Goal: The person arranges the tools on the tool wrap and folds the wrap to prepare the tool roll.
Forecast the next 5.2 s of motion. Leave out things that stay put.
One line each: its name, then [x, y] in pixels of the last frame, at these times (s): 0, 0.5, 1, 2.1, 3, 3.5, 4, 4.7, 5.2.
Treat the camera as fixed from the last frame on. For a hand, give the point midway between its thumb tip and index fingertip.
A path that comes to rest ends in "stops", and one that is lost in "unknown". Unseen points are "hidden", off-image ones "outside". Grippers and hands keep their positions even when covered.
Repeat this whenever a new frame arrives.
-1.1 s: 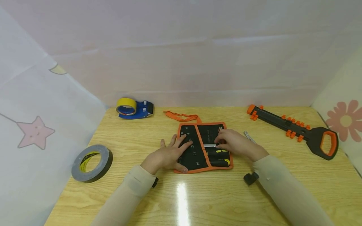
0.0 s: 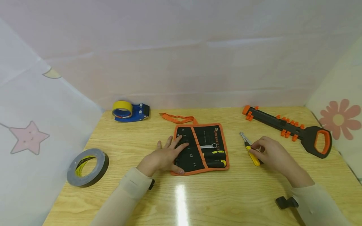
yellow-handled screwdriver: [251, 153] [251, 153] [249, 152] [243, 141] [229, 138] [222, 138] [219, 140] [214, 140] [210, 140]
right hand: [245, 152] [245, 155] [245, 156] [242, 146] [228, 140] [221, 139] [218, 141] [212, 140] [209, 141]

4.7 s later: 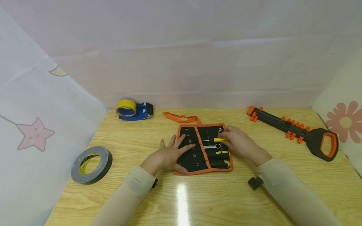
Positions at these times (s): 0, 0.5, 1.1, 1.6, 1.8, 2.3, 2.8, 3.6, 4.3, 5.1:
yellow-handled screwdriver: [218, 140] [214, 140] [212, 140] stops
slim black screwdriver: hidden hidden hidden hidden hidden hidden hidden [259, 155] [259, 154] [255, 147]
right hand: [215, 141] [212, 141] [209, 141] [208, 141] [205, 141] [207, 139] [227, 141] [256, 157] [258, 160] [252, 149]

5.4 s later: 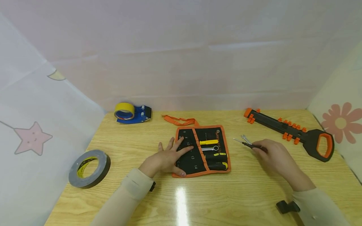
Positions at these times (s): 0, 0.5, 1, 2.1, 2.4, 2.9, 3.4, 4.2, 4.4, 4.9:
slim black screwdriver: [251, 146] [241, 142] [226, 138] [210, 137] [205, 137] stops
right hand: [248, 148] [237, 143] [223, 139] [208, 136] [204, 136] [198, 136] [196, 137] [212, 136] [218, 136] [237, 142]

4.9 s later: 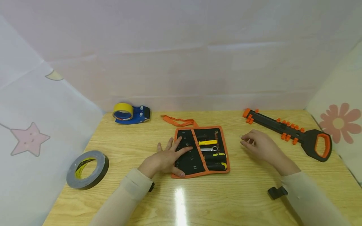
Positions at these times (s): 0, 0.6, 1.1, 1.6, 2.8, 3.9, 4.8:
small silver wrench: hidden [250, 145] [249, 146] [251, 144] [231, 134] [208, 132] [202, 132]
right hand: [236, 142] [250, 153] [252, 155] [254, 152] [237, 137] [213, 133] [204, 132]

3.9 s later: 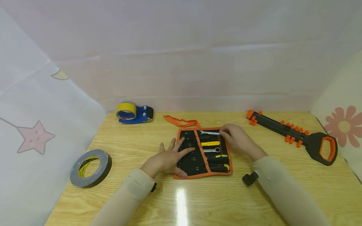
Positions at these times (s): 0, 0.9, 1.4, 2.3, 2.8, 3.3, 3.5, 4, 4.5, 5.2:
small silver wrench: [211, 133] [205, 132] stops
right hand: [216, 134] [207, 133] [202, 133] [198, 133] [213, 140] [222, 156] [222, 165] [220, 171] [218, 170] [219, 166]

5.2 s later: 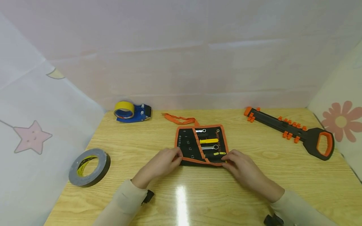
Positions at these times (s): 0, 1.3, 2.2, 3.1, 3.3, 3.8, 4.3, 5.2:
black and orange tool wrap: [201, 146] [201, 144] [200, 141] [200, 141] [200, 141] [200, 140] [199, 139] [199, 136]
left hand: [177, 159] [179, 153] [178, 153] [178, 144] [178, 144] [177, 142] [178, 139] [177, 135]
right hand: [217, 164] [210, 158] [210, 148] [212, 146] [212, 146] [212, 144] [212, 142] [211, 135]

